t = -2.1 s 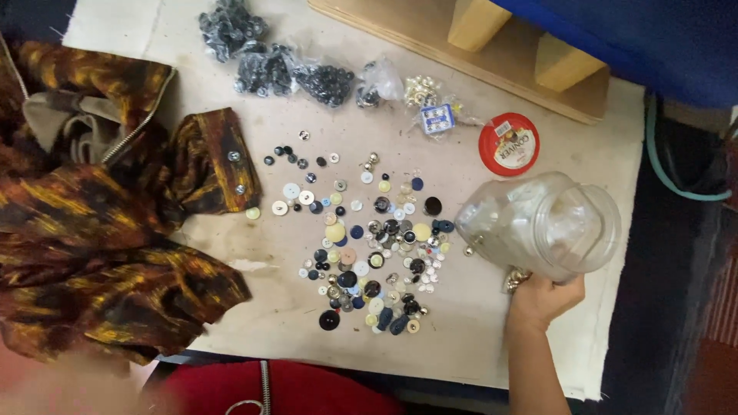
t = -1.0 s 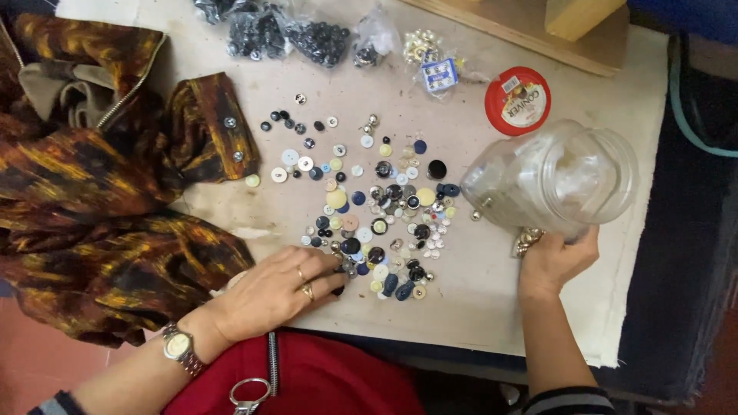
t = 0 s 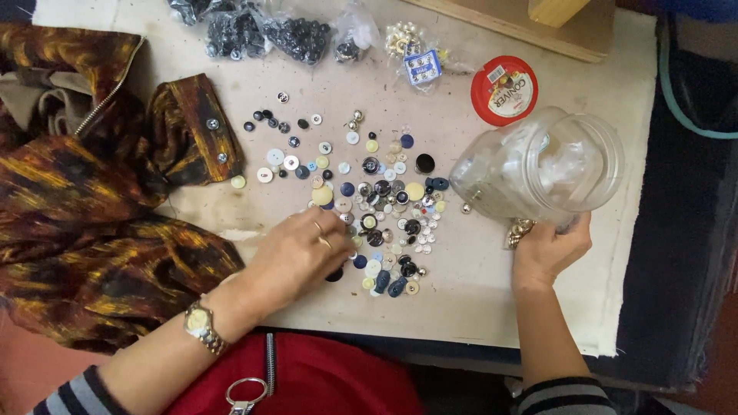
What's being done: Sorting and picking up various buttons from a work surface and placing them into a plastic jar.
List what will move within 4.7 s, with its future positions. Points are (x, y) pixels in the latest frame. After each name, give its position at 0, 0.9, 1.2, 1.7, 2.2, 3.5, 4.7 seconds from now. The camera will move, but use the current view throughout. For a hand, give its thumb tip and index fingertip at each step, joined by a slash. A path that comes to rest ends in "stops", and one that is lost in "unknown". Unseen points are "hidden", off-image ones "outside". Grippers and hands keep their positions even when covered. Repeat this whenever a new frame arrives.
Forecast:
left hand: (347, 248)/(346, 247) (355, 252)/(348, 250) (350, 253)/(344, 253) (297, 108)/(293, 113) (292, 158)/(293, 166) (298, 242)/(299, 238) (284, 233)/(288, 216)
right hand: (554, 216)/(557, 199) (551, 218)/(554, 207) (547, 216)/(551, 209) (546, 215)/(548, 212) (547, 213)/(554, 202) (554, 216)/(558, 202) (551, 222)/(552, 215)

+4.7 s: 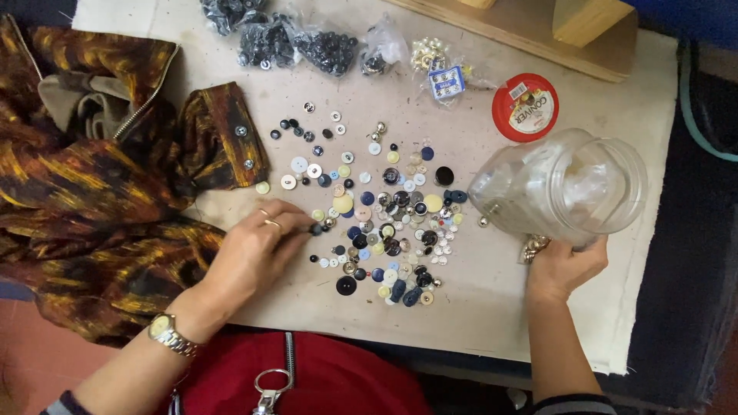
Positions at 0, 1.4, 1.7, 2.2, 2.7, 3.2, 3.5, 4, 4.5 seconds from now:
left hand: (308, 236)/(312, 220) (325, 241)/(329, 235) (331, 258)/(331, 249) (349, 273)/(346, 266) (359, 253)/(356, 247) (385, 247)/(384, 243) (375, 248)/(370, 244) (379, 248)/(375, 243) (374, 230)/(376, 218)

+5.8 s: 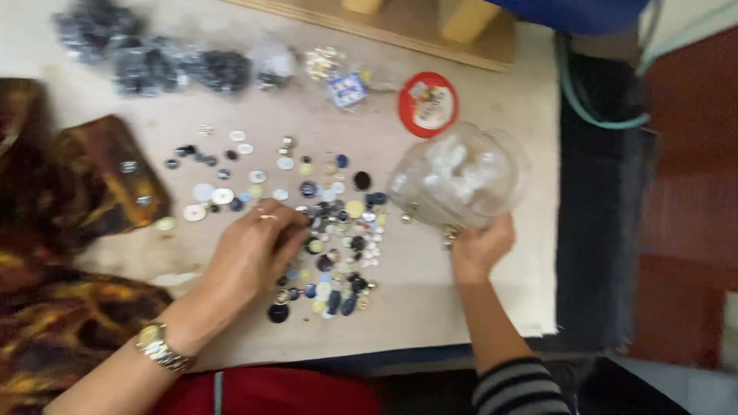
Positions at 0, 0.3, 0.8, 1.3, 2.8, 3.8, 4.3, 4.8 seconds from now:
left hand: (306, 238)/(308, 225) (305, 241)/(306, 233) (283, 234)/(284, 229) (285, 236)/(287, 227) (403, 269)/(410, 265) (325, 272)/(347, 248) (358, 225)/(368, 215) (348, 208)/(355, 200)
right hand: (481, 205)/(484, 202) (484, 207)/(484, 202) (483, 214)/(485, 207) (490, 215)/(483, 208) (484, 224)/(478, 223) (485, 213)/(482, 208) stops

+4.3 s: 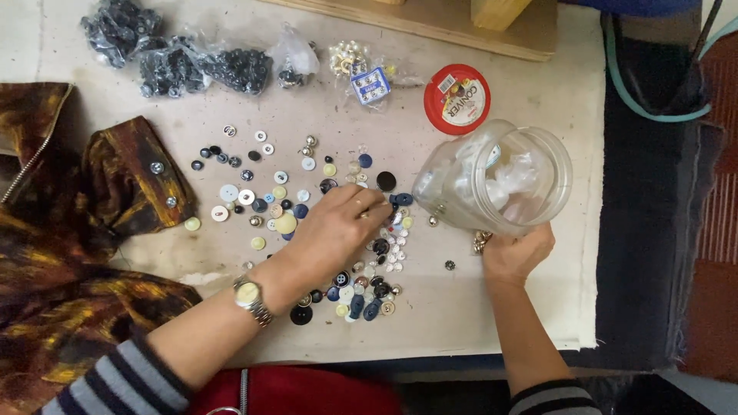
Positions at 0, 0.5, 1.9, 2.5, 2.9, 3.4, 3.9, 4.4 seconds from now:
left hand: (378, 222)/(387, 212) (367, 205)/(375, 196) (356, 219)/(360, 213) (338, 249)/(353, 231) (387, 282)/(400, 227) (368, 302)/(379, 246) (339, 322)/(380, 305) (216, 273)/(204, 231)
right hand: (513, 209)/(510, 207) (514, 211)/(513, 206) (515, 208)/(512, 212) (522, 204)/(522, 189) (520, 207)/(524, 188) (513, 207)/(513, 197) (517, 215)/(513, 205) (514, 219)/(513, 206)

